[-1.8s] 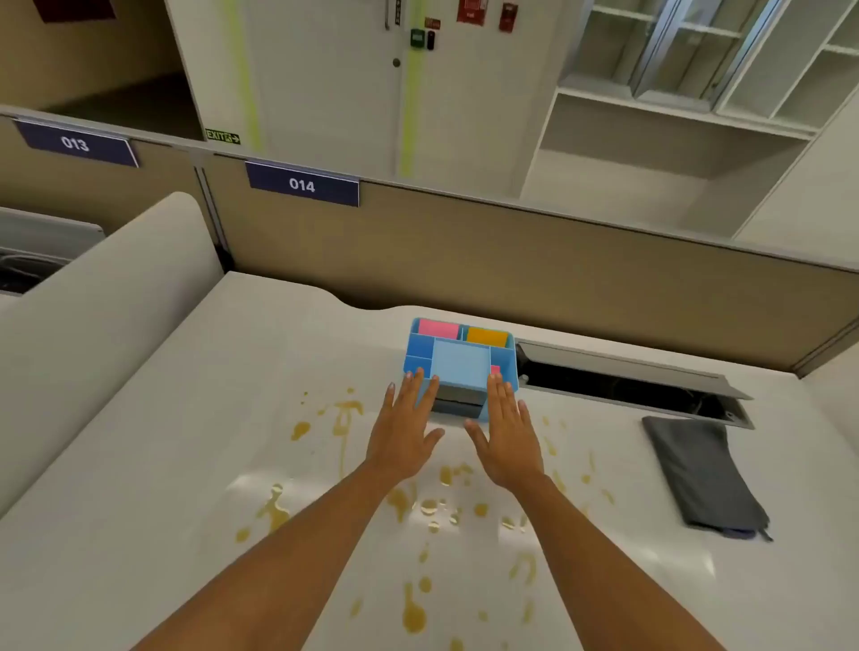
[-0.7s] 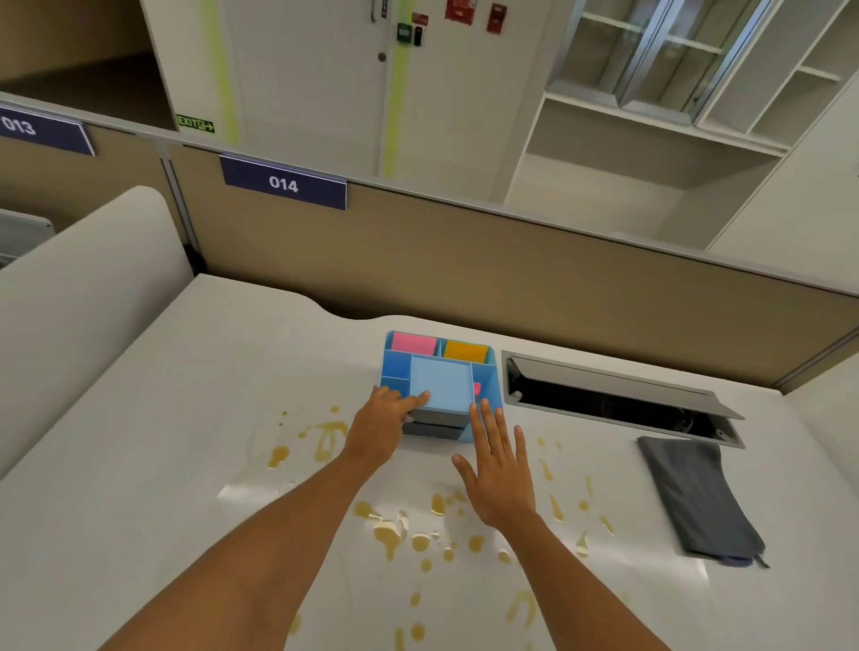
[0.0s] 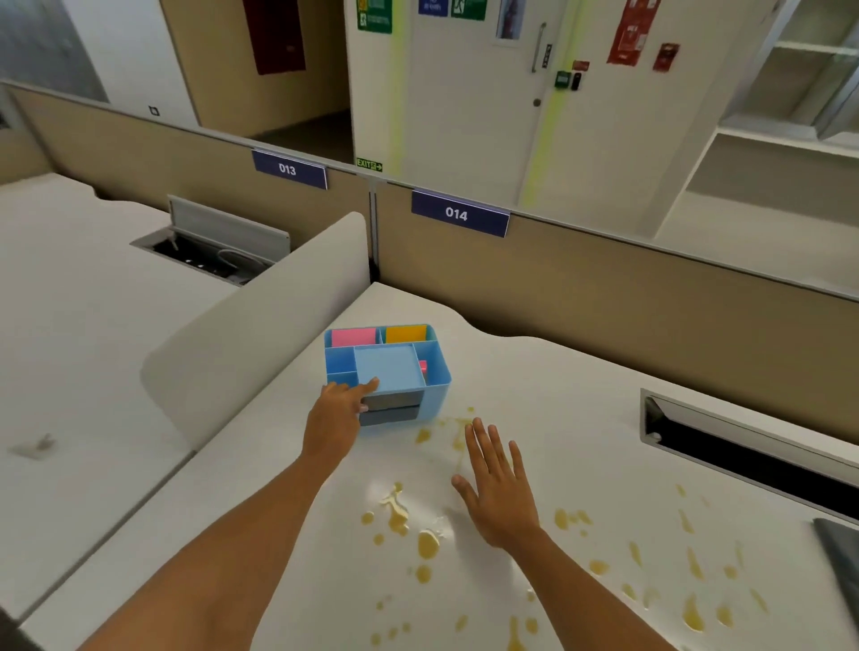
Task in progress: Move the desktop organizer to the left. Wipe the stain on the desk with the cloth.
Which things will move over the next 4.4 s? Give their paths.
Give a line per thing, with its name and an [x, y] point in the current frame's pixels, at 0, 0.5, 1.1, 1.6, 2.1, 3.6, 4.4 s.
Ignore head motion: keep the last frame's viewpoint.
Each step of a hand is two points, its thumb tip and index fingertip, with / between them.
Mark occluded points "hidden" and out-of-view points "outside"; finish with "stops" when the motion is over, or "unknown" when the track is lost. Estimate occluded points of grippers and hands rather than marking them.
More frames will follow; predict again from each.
blue desktop organizer: [387, 373] [326, 395] [360, 406] stops
dark gray cloth: [843, 561] [843, 561] [843, 561] [843, 561] [843, 561] outside outside
left hand: [360, 408]/[370, 376] [305, 438]/[310, 405] [495, 432]/[478, 392] [643, 532]/[629, 478] [698, 584]/[697, 522] outside/[736, 647] outside/[676, 579]
right hand: [456, 472]/[473, 427] [426, 481]/[442, 434] [522, 495]/[542, 452] [689, 572]/[727, 536] outside outside outside

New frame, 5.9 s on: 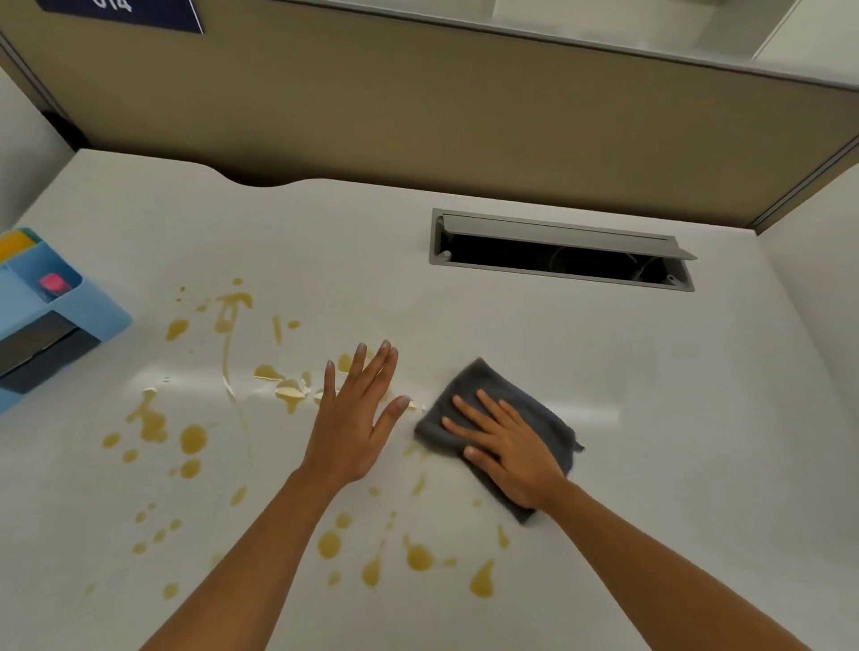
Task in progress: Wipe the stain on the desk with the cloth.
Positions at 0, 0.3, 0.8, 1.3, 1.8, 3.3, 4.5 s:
dark gray cloth: [498, 435] [581, 401] [517, 461] [504, 366] [451, 449] [307, 418] [216, 288]
left hand: [403, 397]/[392, 347] [403, 420]/[393, 369] [419, 422]/[410, 372] [398, 440]/[388, 386] [324, 443]/[317, 392] [235, 408]/[223, 362] [141, 398]/[117, 359]
right hand: [466, 446]/[447, 416] [546, 395]/[536, 367] [483, 463]/[465, 430] [471, 354]/[472, 327] [425, 461]/[406, 430] [274, 445]/[252, 417] [190, 300]/[170, 285]

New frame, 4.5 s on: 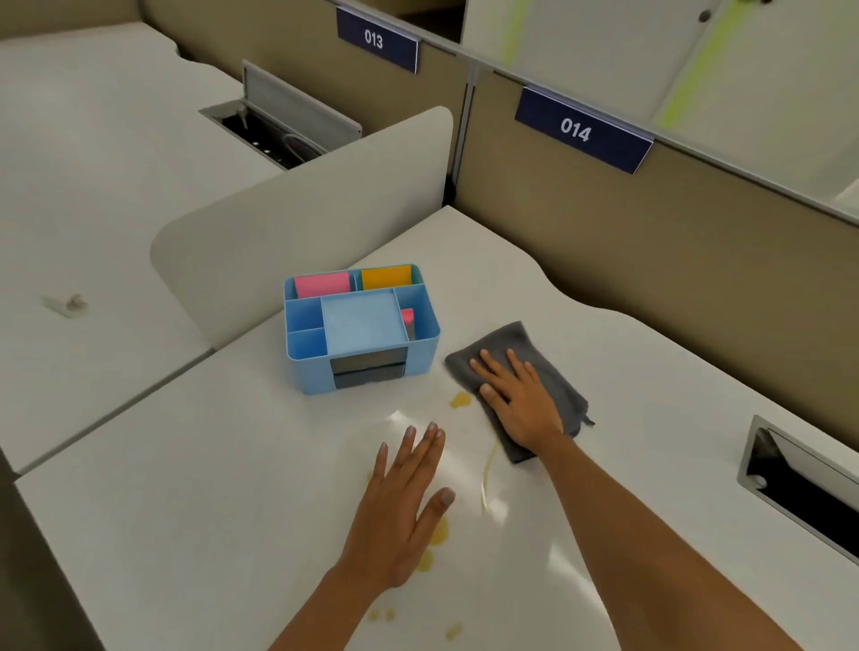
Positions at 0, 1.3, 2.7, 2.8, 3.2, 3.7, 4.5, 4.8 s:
dark gray cloth: [518, 389] [454, 582] [437, 553] [377, 584] outside outside outside outside
left hand: [448, 485]/[442, 429] [269, 542]/[267, 478] [266, 538]/[270, 476] [248, 528]/[260, 474] [252, 565]/[279, 497] [411, 607]/[425, 536] outside outside
right hand: [485, 383]/[474, 358] [419, 588]/[398, 545] [400, 542]/[393, 499] [340, 580]/[331, 532] outside [475, 636]/[466, 582] outside outside

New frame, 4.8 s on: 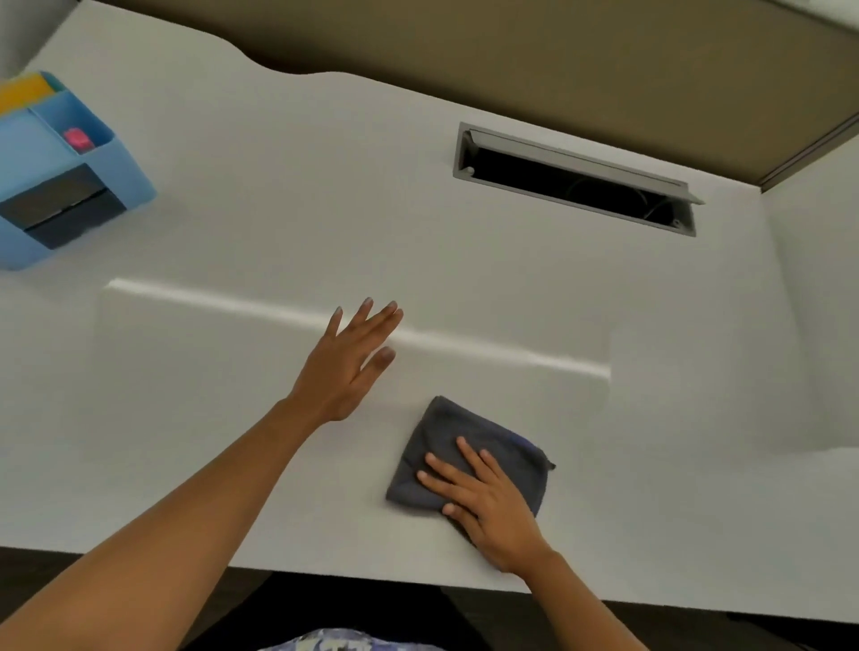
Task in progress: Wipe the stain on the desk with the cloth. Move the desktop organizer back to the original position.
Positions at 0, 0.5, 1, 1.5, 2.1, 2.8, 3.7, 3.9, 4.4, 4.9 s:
dark gray cloth: [470, 466] [513, 390] [453, 481] [468, 388] [593, 318] [630, 275] [623, 269] stops
left hand: [391, 347]/[396, 310] [384, 346]/[393, 309] [372, 329]/[381, 296] [407, 331]/[422, 302] [426, 296]/[439, 267] [468, 298]/[475, 267] [527, 281]/[534, 249] [505, 277]/[511, 242] [344, 274]/[334, 230] [90, 243]/[54, 198]
right hand: [444, 497]/[424, 465] [478, 384]/[476, 354] [437, 513]/[409, 490] [433, 393]/[418, 367] [628, 294]/[595, 301] [597, 272]/[621, 251] [603, 261]/[610, 243] [576, 257]/[582, 235] [360, 280]/[355, 238] [131, 238]/[113, 185]

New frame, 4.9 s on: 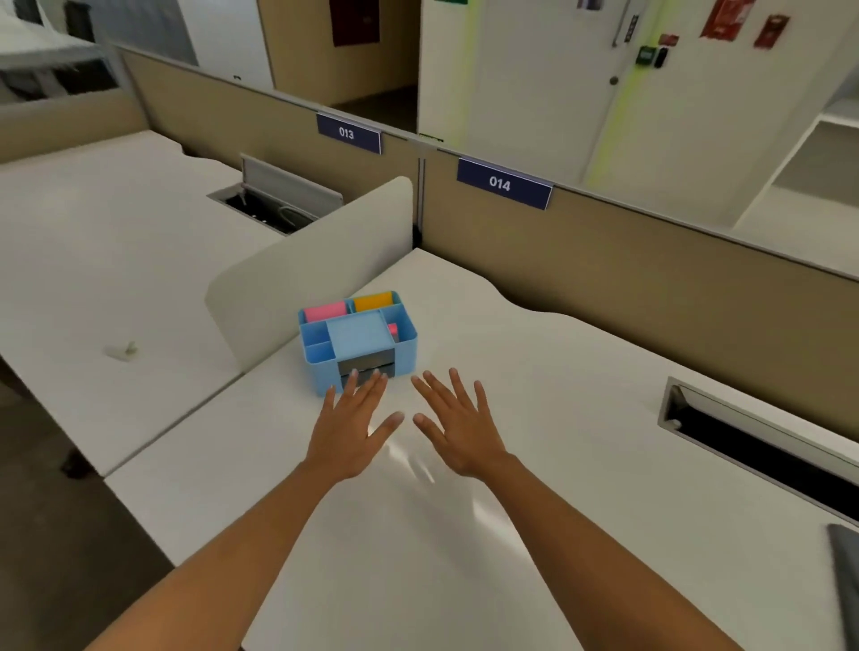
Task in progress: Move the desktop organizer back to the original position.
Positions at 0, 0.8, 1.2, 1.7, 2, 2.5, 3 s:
blue desktop organizer: [357, 341] [370, 343] [378, 339] [502, 343] [594, 367] [620, 388] [625, 387]
left hand: [399, 414]/[381, 371] [359, 373]/[351, 332] [350, 357]/[355, 331] [481, 350]/[487, 330] [566, 374]/[582, 354] [610, 386]/[592, 377] [597, 395]/[601, 370]
right hand: [415, 414]/[417, 374] [375, 375]/[378, 341] [386, 377]/[390, 336] [511, 389]/[527, 349] [595, 422]/[621, 386] [621, 448]/[649, 418] [626, 445]/[646, 416]

